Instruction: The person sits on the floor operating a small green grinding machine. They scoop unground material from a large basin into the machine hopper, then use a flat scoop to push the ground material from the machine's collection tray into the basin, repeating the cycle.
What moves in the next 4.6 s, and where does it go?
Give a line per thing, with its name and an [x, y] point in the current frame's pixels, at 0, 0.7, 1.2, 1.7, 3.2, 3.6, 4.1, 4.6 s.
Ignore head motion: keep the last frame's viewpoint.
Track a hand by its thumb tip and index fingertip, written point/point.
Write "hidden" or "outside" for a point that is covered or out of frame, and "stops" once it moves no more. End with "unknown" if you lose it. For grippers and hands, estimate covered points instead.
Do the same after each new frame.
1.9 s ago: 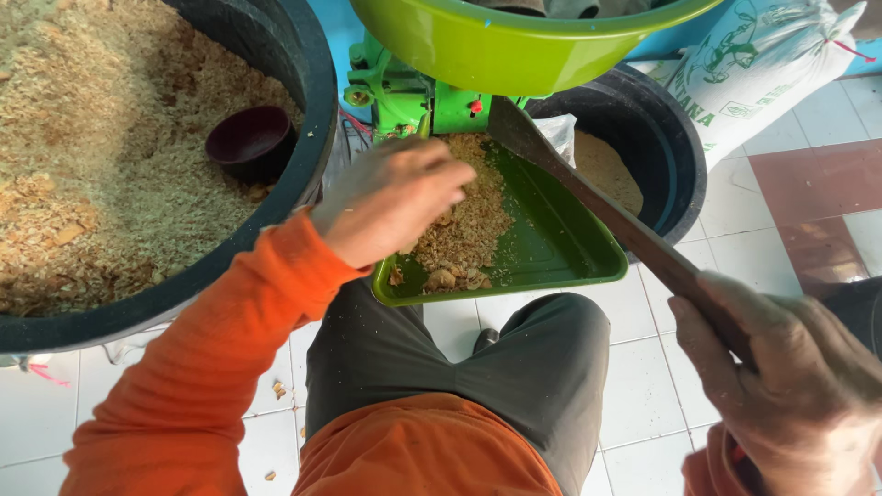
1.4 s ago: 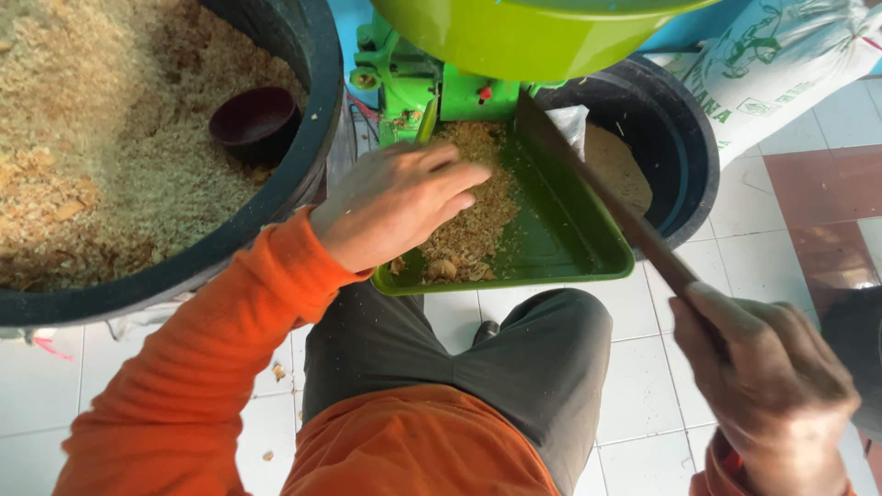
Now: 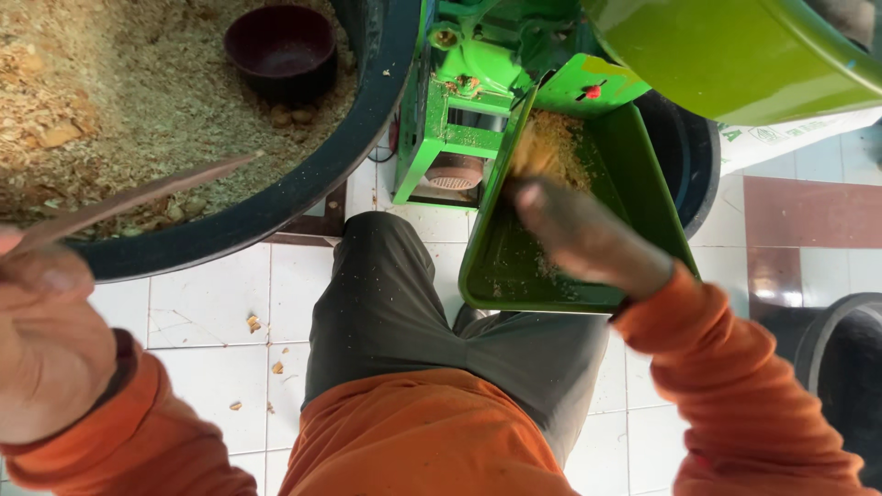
long wooden spatula: [117, 204] [93, 263] [102, 274] [153, 265] [706, 244] [734, 285] [687, 243] [667, 240]
left hand: [30, 264]/[41, 247] [33, 337]/[40, 327] [39, 334]/[45, 324] [67, 322]/[67, 311] [612, 223]/[613, 204] [608, 210]/[651, 180] [525, 118]/[525, 116] [503, 125]/[493, 133]
right hand: [532, 222]/[510, 193] [552, 271]/[518, 251] [555, 185]/[546, 168] [585, 210]/[588, 210] [757, 322]/outside [753, 344]/[816, 336] [698, 293]/[745, 312] [661, 294]/[707, 308]

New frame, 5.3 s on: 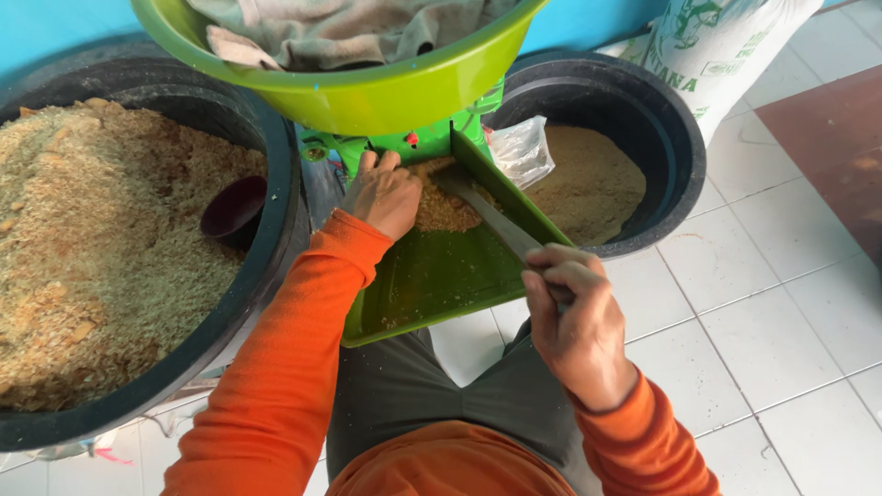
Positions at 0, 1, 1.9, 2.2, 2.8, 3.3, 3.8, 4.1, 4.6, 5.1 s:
long wooden spatula: [502, 225] [488, 224] [500, 235] [448, 223] [514, 242] [495, 221] [468, 214] [472, 209] [576, 254] [519, 234]
left hand: [403, 194]/[402, 202] [398, 201]/[401, 206] [395, 213]/[402, 204] [392, 222]/[398, 220] [399, 224]/[400, 223] [407, 224]/[407, 224] stops
right hand: [538, 280]/[567, 281] [513, 275]/[538, 274] [547, 291]/[573, 295] [479, 272]/[497, 267] [609, 286]/[638, 282] [553, 266]/[577, 266] [525, 265]/[540, 266] [519, 254]/[534, 254] [736, 342]/[755, 349] [590, 264]/[620, 264]

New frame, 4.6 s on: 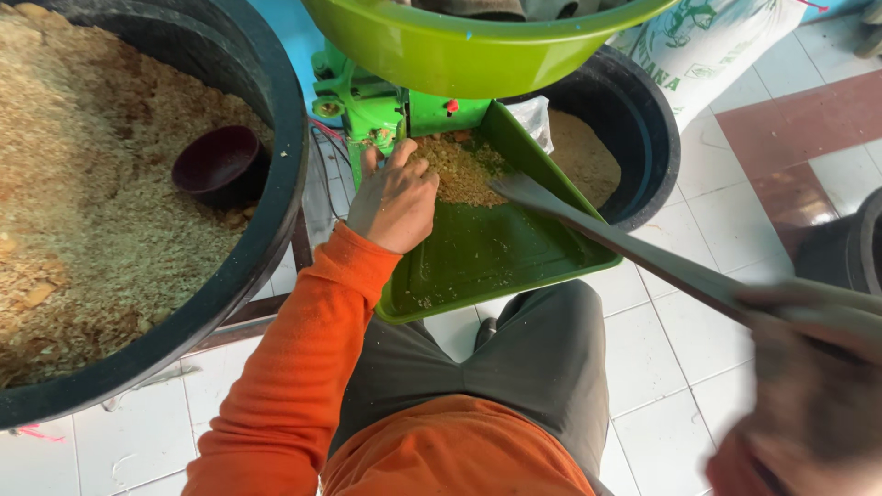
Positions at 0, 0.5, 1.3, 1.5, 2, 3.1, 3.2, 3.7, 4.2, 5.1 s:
long wooden spatula: [613, 240] [579, 218] [515, 188] [510, 187] [592, 224] [520, 186] [518, 184] [616, 256] [531, 188] [586, 213]
right hand: [765, 329]/[784, 337] [652, 252]/[687, 254] [537, 229]/[542, 216] [530, 227]/[534, 214] [692, 299]/[690, 274] [546, 230]/[546, 214] [538, 222]/[539, 206] [734, 324]/[730, 292] [574, 239]/[572, 221] [666, 279]/[668, 257]

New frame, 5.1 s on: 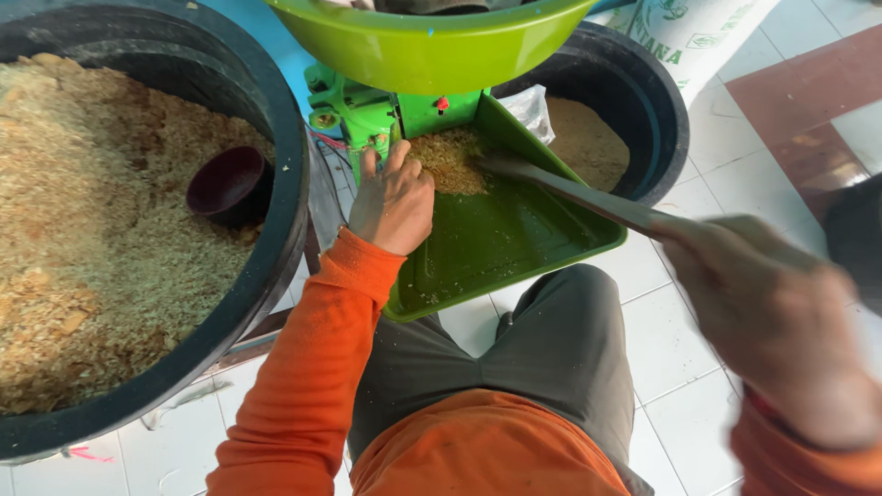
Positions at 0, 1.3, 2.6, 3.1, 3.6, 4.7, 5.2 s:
long wooden spatula: [586, 197] [536, 193] [518, 176] [526, 168] [493, 226] [521, 212] [541, 187]
left hand: [419, 196]/[416, 196] [409, 206]/[409, 210] [411, 199]/[409, 198] [409, 200]/[411, 200] [409, 242]/[418, 219] [421, 224]/[422, 212] [420, 226]/[425, 217]
right hand: [673, 256]/[673, 234] [588, 232]/[580, 211] [554, 220]/[551, 199] [571, 210]/[564, 189] [542, 288]/[529, 250] [576, 263]/[569, 231] [600, 241]/[599, 223]

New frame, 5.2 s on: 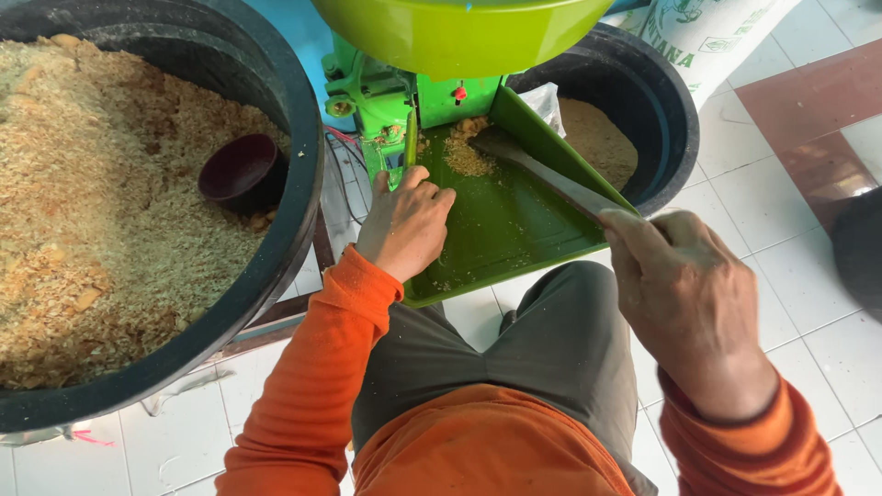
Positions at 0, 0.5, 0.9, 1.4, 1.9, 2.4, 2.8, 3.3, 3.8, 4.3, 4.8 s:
long wooden spatula: [558, 180] [555, 179] [559, 161] [561, 177] [541, 163] [544, 175] [507, 185] [532, 171] [514, 167] [517, 198] [546, 188]
left hand: [431, 219]/[437, 210] [428, 223]/[437, 207] [426, 220]/[441, 200] [424, 221]/[435, 208] [431, 217]/[437, 208] [452, 243]/[450, 243] [448, 241]/[443, 245] [444, 244]/[443, 239] [437, 248]/[447, 228] stops
right hand: [616, 236]/[615, 217] [609, 233]/[608, 218] [616, 198]/[621, 187] [604, 224]/[604, 207] [574, 192]/[572, 176] [593, 216]/[592, 193] [554, 232]/[553, 207] [578, 222]/[581, 206] [534, 207]/[533, 184] [576, 258]/[572, 235] [609, 248]/[608, 226]

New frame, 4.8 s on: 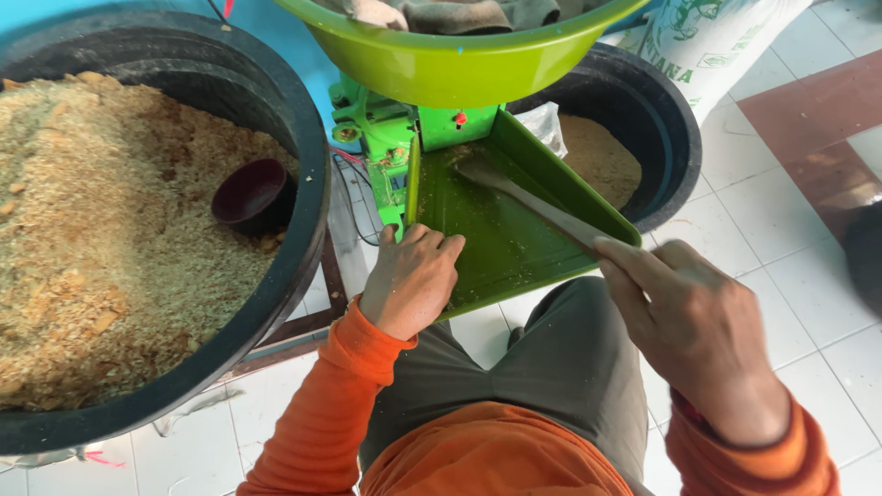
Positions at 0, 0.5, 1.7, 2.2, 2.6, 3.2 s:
long wooden spatula: [544, 209] [549, 214] [517, 192] [545, 203] [524, 207] [566, 196]
left hand: [446, 267]/[451, 251] [444, 265]/[450, 248] [445, 268]/[452, 249] [446, 266]/[456, 242] [448, 264]/[453, 249] [392, 225]/[390, 197]
right hand: [608, 268]/[607, 246] [615, 267]/[613, 247] [554, 235]/[550, 211] [593, 263]/[591, 239] [575, 257]/[568, 231] [680, 241]/[669, 223]

